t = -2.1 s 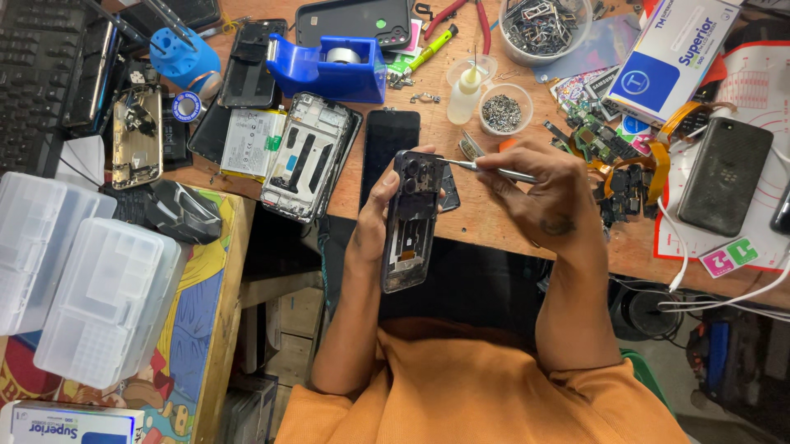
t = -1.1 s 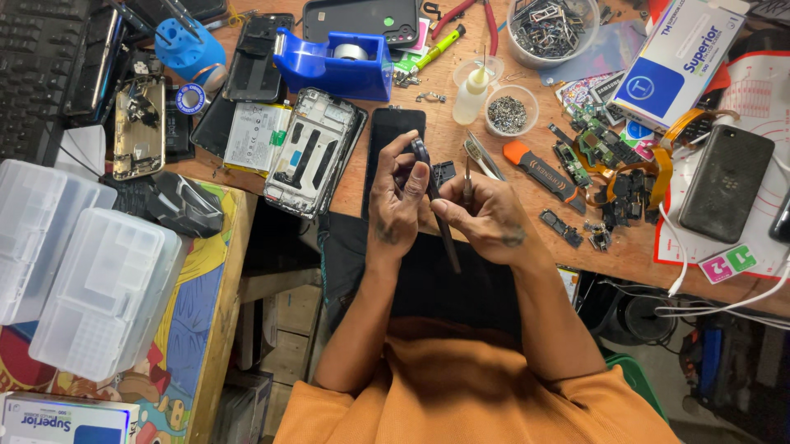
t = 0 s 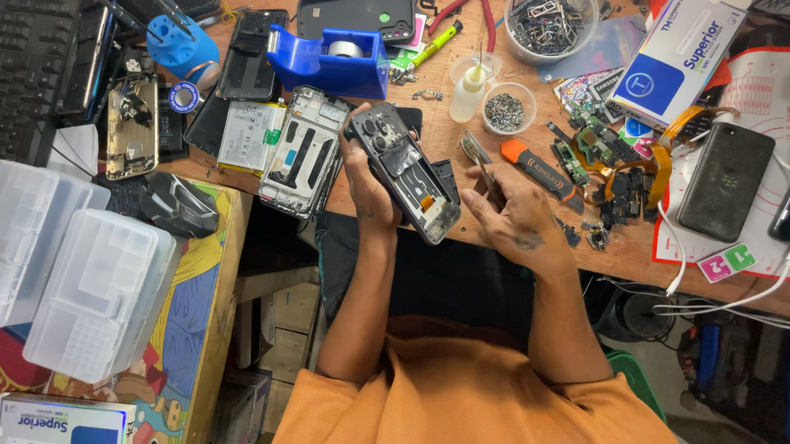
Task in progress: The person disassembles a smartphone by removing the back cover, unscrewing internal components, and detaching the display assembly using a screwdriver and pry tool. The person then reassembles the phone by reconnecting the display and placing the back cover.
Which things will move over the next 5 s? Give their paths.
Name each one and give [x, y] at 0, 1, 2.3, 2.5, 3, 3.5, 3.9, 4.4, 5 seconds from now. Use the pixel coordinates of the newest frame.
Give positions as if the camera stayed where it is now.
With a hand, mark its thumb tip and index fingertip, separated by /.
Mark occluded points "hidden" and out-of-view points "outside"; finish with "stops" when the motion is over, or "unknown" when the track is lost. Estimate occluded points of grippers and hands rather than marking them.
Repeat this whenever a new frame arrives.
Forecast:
dark phone back housing with camera rings: [405, 173] [414, 152] [416, 149] [396, 160] [406, 171] [409, 176] [401, 173] [406, 175] [442, 158]
black and silver phone midframe: [409, 180] [411, 153] [413, 151] [400, 164] [410, 183] [413, 187] [406, 185] [389, 174] [355, 191]
left hand: [358, 145]/[372, 107] [404, 134]/[373, 101] [374, 126]/[366, 91] [351, 136]/[351, 94] [361, 147]/[387, 97] [364, 142]/[397, 103] [349, 136]/[384, 95] [341, 136]/[373, 93] [291, 158]/[327, 118]
right hand: [469, 192]/[472, 176] [452, 203]/[449, 181] [463, 195]/[458, 165] [438, 220]/[439, 178] [433, 184]/[445, 168] [432, 180]/[448, 177] [429, 198]/[445, 191] [426, 195]/[443, 195] [473, 170]/[481, 171]

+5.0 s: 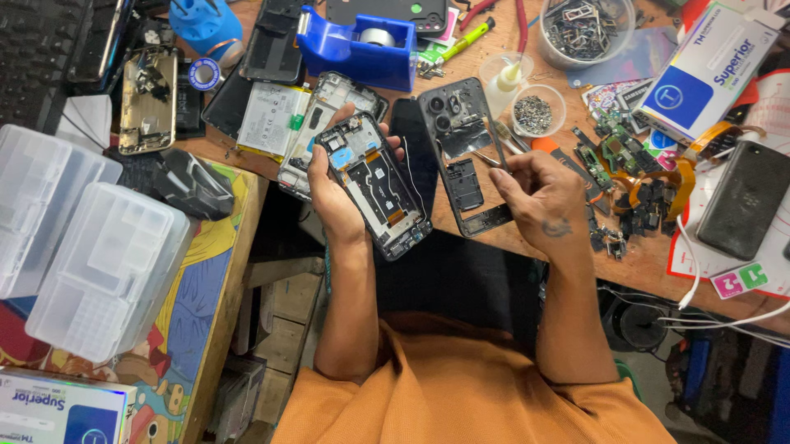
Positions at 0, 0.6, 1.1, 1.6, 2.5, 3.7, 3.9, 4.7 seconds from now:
black and silver phone midframe: [374, 185] [378, 199] [388, 208] [401, 190] [410, 172] [406, 174] [405, 174] [429, 191]
left hand: [312, 146]/[350, 107] [319, 163]/[359, 119] [336, 172]/[378, 129] [334, 147]/[382, 109] [372, 188]/[424, 162] [370, 190]/[436, 174] [367, 189]/[436, 175] [391, 194]/[439, 185]
right hand: [494, 171]/[502, 172] [468, 171]/[481, 174] [446, 187]/[461, 177] [449, 227]/[442, 213] [470, 217]/[450, 195] [539, 199]/[515, 216] [524, 195]/[509, 208] [465, 192]/[475, 164]

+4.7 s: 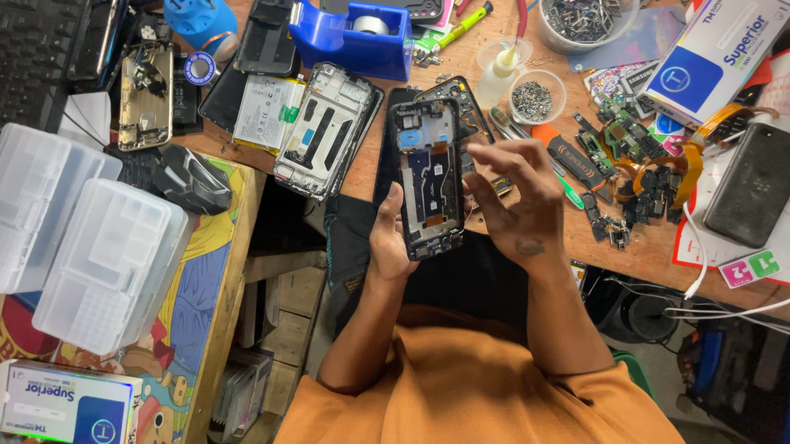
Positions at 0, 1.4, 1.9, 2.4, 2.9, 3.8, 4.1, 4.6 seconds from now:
black and silver phone midframe: [428, 179] [406, 165] [400, 157] [411, 149] [420, 142] [414, 146] stops
phone display panel with orange flex cable: hidden hidden hidden hidden [413, 147] [406, 155] [401, 160] [400, 160]
left hand: [390, 182]/[439, 173] [372, 172]/[425, 156] [378, 177]/[402, 138] [402, 175]/[409, 130] [442, 209]/[415, 128] [428, 202]/[408, 132] [422, 198]/[403, 131] [414, 204]/[401, 129]
right hand: [464, 178]/[474, 149] [469, 196]/[483, 186] [411, 260]/[430, 198] [427, 235]/[436, 199] [450, 217]/[447, 192] [436, 214]/[438, 194] [438, 217]/[450, 191] [432, 225]/[454, 191]

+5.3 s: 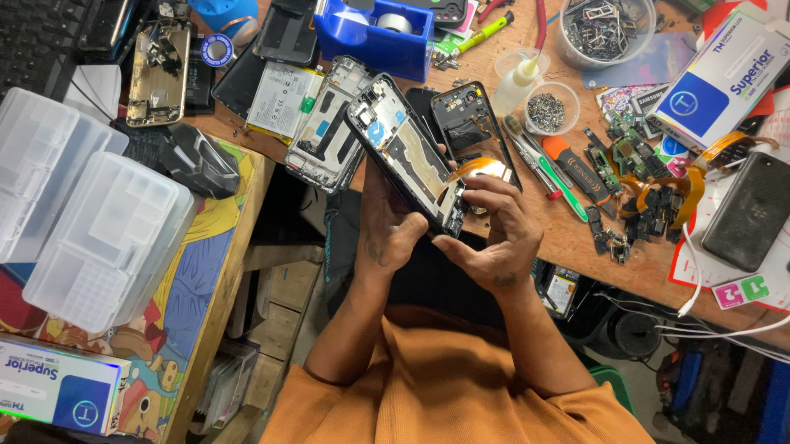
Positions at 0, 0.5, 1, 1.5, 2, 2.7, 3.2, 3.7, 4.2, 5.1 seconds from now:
black and silver phone midframe: [409, 154] [416, 156] [417, 158] [426, 157] [430, 158] [441, 154] [483, 155] [502, 157] [474, 148] [461, 149]
phone display panel with orange flex cable: [395, 170] [402, 170] [403, 170] [411, 165] [405, 165] [402, 165] [388, 175] [378, 205] [367, 215] [351, 209]
left hand: [424, 216]/[393, 129] [433, 223]/[408, 136] [438, 224]/[429, 154] [437, 211]/[437, 164] [423, 213]/[428, 150] [408, 211]/[392, 129] [389, 227]/[385, 151] [363, 239]/[392, 194] [348, 253]/[385, 212] [326, 239]/[367, 190]
right hand: [436, 240]/[467, 193] [443, 238]/[471, 192] [440, 238]/[461, 195] [449, 241]/[477, 190] [456, 242]/[485, 189] [485, 236]/[498, 184] [565, 199]/[530, 173] [591, 177]/[552, 175] [534, 175]/[511, 174] [514, 183]/[498, 170]

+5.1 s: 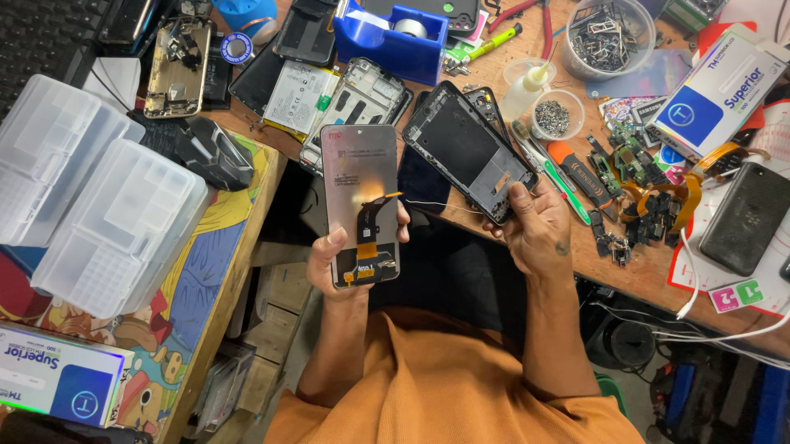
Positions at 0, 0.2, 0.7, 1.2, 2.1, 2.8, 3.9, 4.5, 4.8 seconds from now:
black and silver phone midframe: [470, 150] [472, 150] [487, 156] [480, 161] [493, 199] stops
phone display panel with orange flex cable: [362, 205] [355, 203] [320, 187] [384, 206] [739, 436] outside [664, 429] outside hidden
left hand: [337, 234]/[377, 187] [331, 232]/[377, 185] [329, 218]/[360, 164] [388, 204]/[413, 189] [570, 342]/[586, 325] [653, 391]/[660, 362] [586, 381]/[600, 370] [591, 382]/[611, 378] [621, 392]/[637, 386]
right hand: [519, 185]/[503, 173] [518, 185]/[508, 169] [525, 183]/[524, 178] [520, 194]/[553, 166] [578, 356]/[592, 342] [640, 389]/[648, 383] outside outside [726, 435]/[742, 434]

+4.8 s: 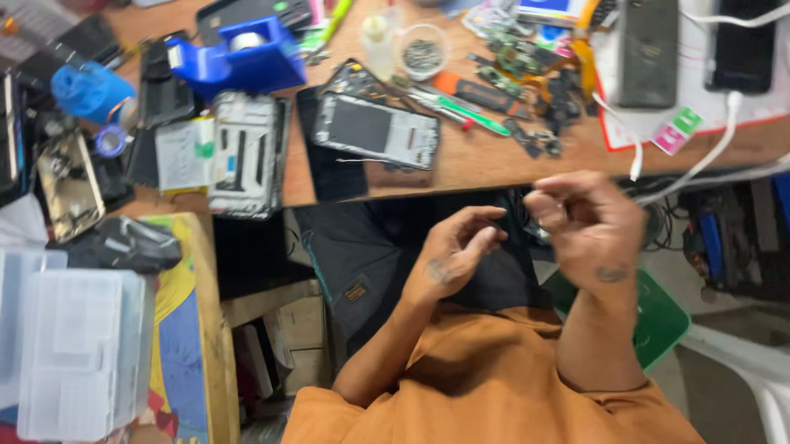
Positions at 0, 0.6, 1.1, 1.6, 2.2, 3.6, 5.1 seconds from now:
black and silver phone midframe: [377, 132] [246, 177] [192, 190] [148, 166] [152, 193] [164, 190] [151, 236]
left hand: [492, 230]/[503, 212] [303, 230]/[297, 211] [259, 229]/[243, 209] [251, 216]/[252, 198] [255, 208]/[250, 202] [262, 217]/[233, 204] [285, 232]/[234, 206]
right hand: [536, 197]/[546, 184] [340, 199]/[325, 144] [310, 217]/[291, 146] [291, 197]/[285, 149] [301, 158]/[266, 170] [310, 195]/[303, 176] [312, 195]/[300, 179]

